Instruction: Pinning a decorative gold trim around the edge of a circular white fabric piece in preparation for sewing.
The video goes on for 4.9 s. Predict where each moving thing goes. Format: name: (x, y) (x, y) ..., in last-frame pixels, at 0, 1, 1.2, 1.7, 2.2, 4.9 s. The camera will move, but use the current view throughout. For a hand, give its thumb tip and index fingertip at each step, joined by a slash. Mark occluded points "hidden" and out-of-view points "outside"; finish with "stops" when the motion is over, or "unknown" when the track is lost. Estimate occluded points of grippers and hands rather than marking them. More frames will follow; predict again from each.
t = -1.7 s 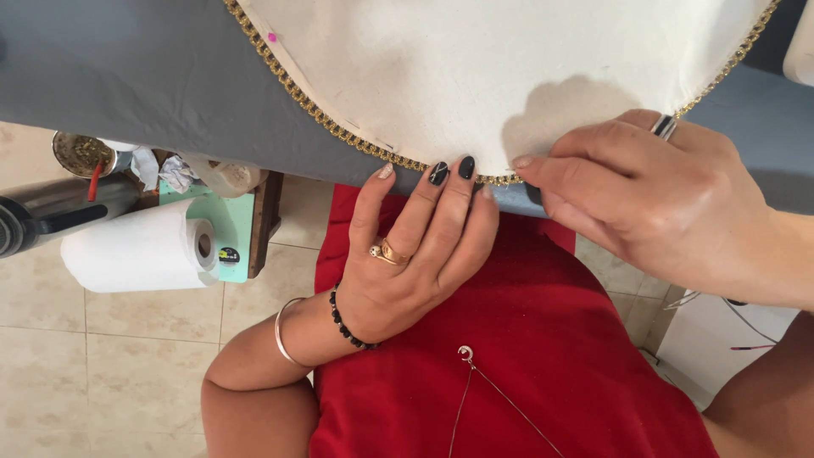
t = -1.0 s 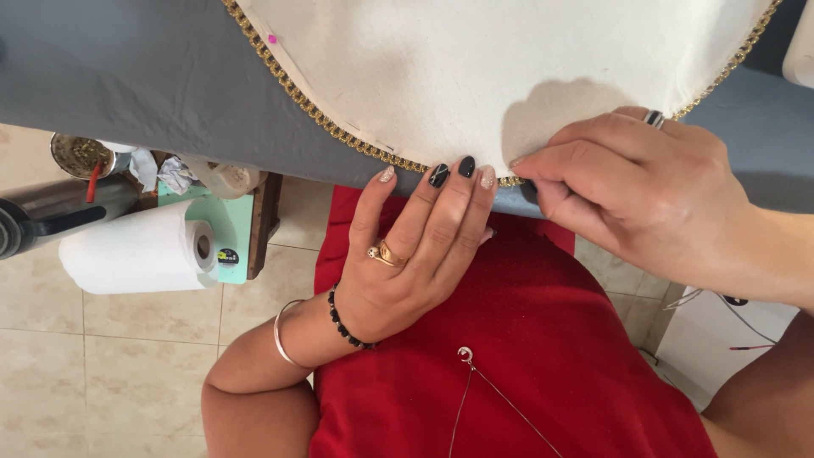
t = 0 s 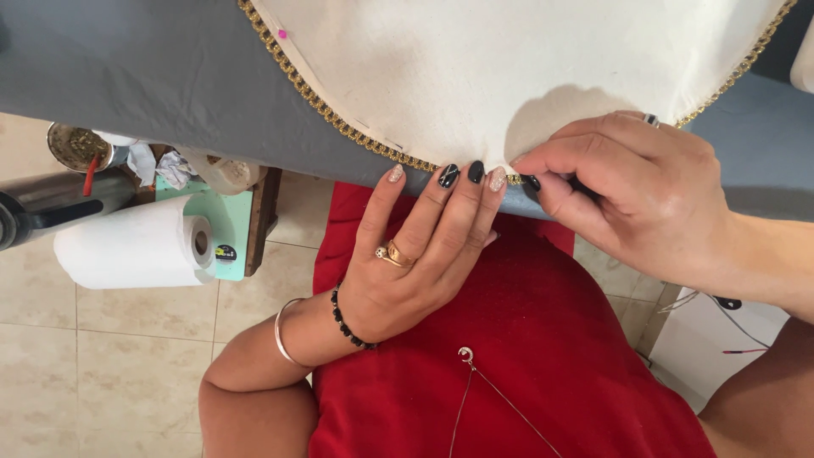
white fabric piece with gold trim: (509, 57) (524, 61) (529, 60) (564, 60) (662, 22) hidden
left hand: (492, 228)/(499, 178) (507, 231)/(499, 191) (525, 233)/(500, 164) (517, 222)/(504, 173) (518, 274)/(502, 228) unknown
right hand: (539, 159)/(526, 161) (544, 168)/(540, 160) (561, 158)/(535, 165) (536, 211)/(540, 187) (696, 311)/(711, 321) outside

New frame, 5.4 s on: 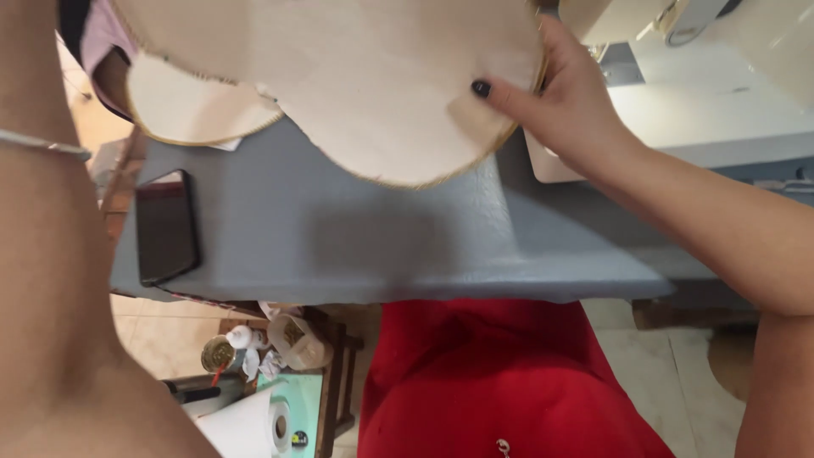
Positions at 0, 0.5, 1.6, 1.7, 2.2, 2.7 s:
white fabric piece with gold trim: (356, 64) (196, 48) (371, 193) (365, 189) (352, 180) (356, 184)
right hand: (484, 87)/(501, 29) outside (379, 65)/(378, 78) (402, 44)/(398, 72) (442, 120)/(435, 95) (442, 114)/(433, 96)

